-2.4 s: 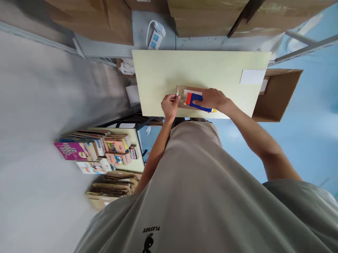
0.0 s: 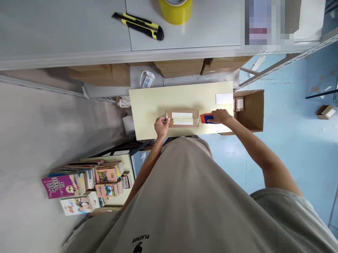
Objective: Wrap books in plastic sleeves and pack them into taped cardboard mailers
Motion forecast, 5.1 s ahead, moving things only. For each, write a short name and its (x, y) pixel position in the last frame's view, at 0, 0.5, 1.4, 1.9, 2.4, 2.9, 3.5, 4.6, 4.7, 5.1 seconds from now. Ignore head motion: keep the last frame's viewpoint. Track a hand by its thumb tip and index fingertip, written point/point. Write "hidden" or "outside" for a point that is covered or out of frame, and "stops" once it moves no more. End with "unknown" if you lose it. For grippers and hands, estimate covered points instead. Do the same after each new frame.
blue and orange tape dispenser: (209, 118) (210, 96) (213, 15) (222, 34) stops
small cardboard mailer box: (183, 118) (181, 118) (186, 119) (183, 118) (181, 115) (176, 107) stops
left hand: (168, 118)/(167, 120) (167, 118)/(166, 119) (201, 77)/(206, 65) (177, 119)/(170, 116) (169, 120)/(168, 119) (161, 120)/(163, 116) (181, 110)/(183, 110) (214, 105)/(216, 104) stops

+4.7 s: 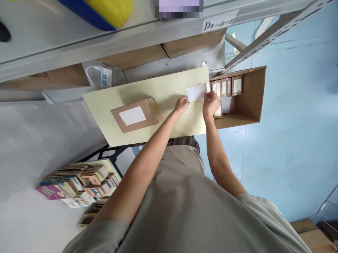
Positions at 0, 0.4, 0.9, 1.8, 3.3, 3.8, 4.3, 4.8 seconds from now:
white adhesive label: (197, 93) (198, 91) (200, 91) (219, 86) (185, 112) (129, 132) (76, 151) (65, 153)
left hand: (188, 103)/(190, 101) (189, 101)/(192, 98) (193, 96)/(193, 93) (209, 95)/(211, 86) (169, 127)/(172, 128) (128, 144)/(131, 144) (70, 167)/(84, 161) (61, 164)/(69, 162)
right hand: (207, 92)/(205, 94) (206, 94)/(209, 91) (205, 91)/(207, 88) (228, 79)/(226, 84) (199, 103)/(201, 112) (148, 116)/(156, 123) (97, 137)/(115, 139) (83, 142)/(103, 141)

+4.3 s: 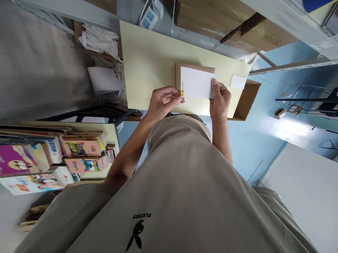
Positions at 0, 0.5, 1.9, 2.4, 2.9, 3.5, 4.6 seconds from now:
white adhesive label: (198, 83) (186, 81) (165, 93) (183, 89) (189, 94) (203, 86) (197, 100)
label backing paper: hidden hidden (158, 84) (68, 57) hidden hidden hidden
left hand: (186, 97)/(178, 100) (168, 92)/(162, 95) (163, 94)/(157, 95) (74, 41)/(78, 61) (146, 53)/(137, 61) (196, 88)/(188, 93) (190, 100)/(183, 105)
right hand: (216, 78)/(209, 88) (203, 77)/(197, 87) (166, 90)/(172, 96) (193, 90)/(193, 99) (200, 95)/(199, 102) (189, 98)/(190, 100) (209, 99)/(208, 104)

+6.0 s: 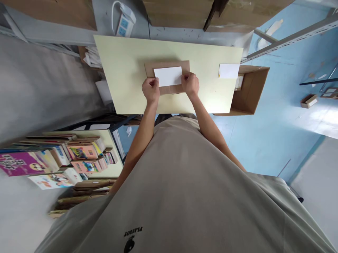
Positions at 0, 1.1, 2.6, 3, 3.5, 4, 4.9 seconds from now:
small cardboard mailer box: (168, 77) (168, 77) (171, 78) (170, 79) (171, 80) (182, 101) (259, 104)
white adhesive label: (168, 76) (168, 78) (170, 75) (170, 77) (171, 80) (209, 88) (266, 101)
left hand: (161, 72)/(157, 81) (160, 75)/(157, 81) (161, 88)/(156, 80) (160, 87)/(155, 81) (153, 95)/(153, 87) (166, 95)/(166, 92) (251, 105)/(255, 99)
right hand: (179, 73)/(181, 78) (174, 73)/(177, 75) (158, 84)/(168, 75) (159, 74)/(167, 76) (192, 94)/(192, 89) (198, 105)/(198, 110) (253, 120)/(249, 117)

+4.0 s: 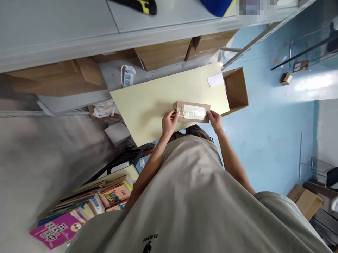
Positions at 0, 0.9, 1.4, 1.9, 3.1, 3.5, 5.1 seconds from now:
small cardboard mailer box: (192, 112) (252, 93) (241, 97) (240, 94) hidden hidden hidden
white adhesive label: (208, 96) (256, 89) hidden hidden hidden hidden hidden
white book with orange title: (90, 238) (90, 238) (90, 238) (90, 238) (90, 238) (90, 238) outside
left hand: (178, 113)/(177, 111) (246, 96)/(247, 91) (242, 101)/(243, 94) (238, 97)/(236, 92) (185, 167)/(184, 164) (155, 213)/(157, 207) outside
right hand: (206, 111)/(206, 115) (253, 108)/(248, 107) (243, 109)/(239, 111) unknown

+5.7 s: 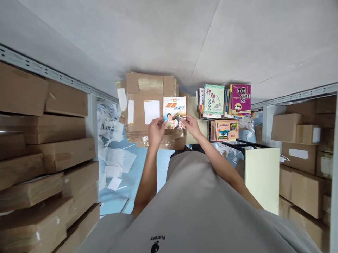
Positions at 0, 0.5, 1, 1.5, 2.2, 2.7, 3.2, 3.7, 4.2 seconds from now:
white book with orange title: (174, 113) (241, 136) (289, 188) (309, 209) (311, 208) (311, 206) (318, 210) (311, 205) (315, 209)
left hand: (167, 121)/(165, 119) (226, 137)/(221, 135) (283, 184)/(269, 177) (311, 213)/(294, 202) (315, 214)/(308, 201) (320, 211)/(302, 201) (322, 218)/(314, 205) (318, 209)/(299, 199) (316, 216)/(311, 203)
right hand: (179, 118)/(181, 118) (244, 147)/(240, 145) (295, 202)/(284, 194) (310, 221)/(297, 210) (318, 214)/(301, 208) (321, 215)/(306, 205) (327, 219)/(309, 205) (321, 216)/(307, 204) (323, 216)/(305, 208)

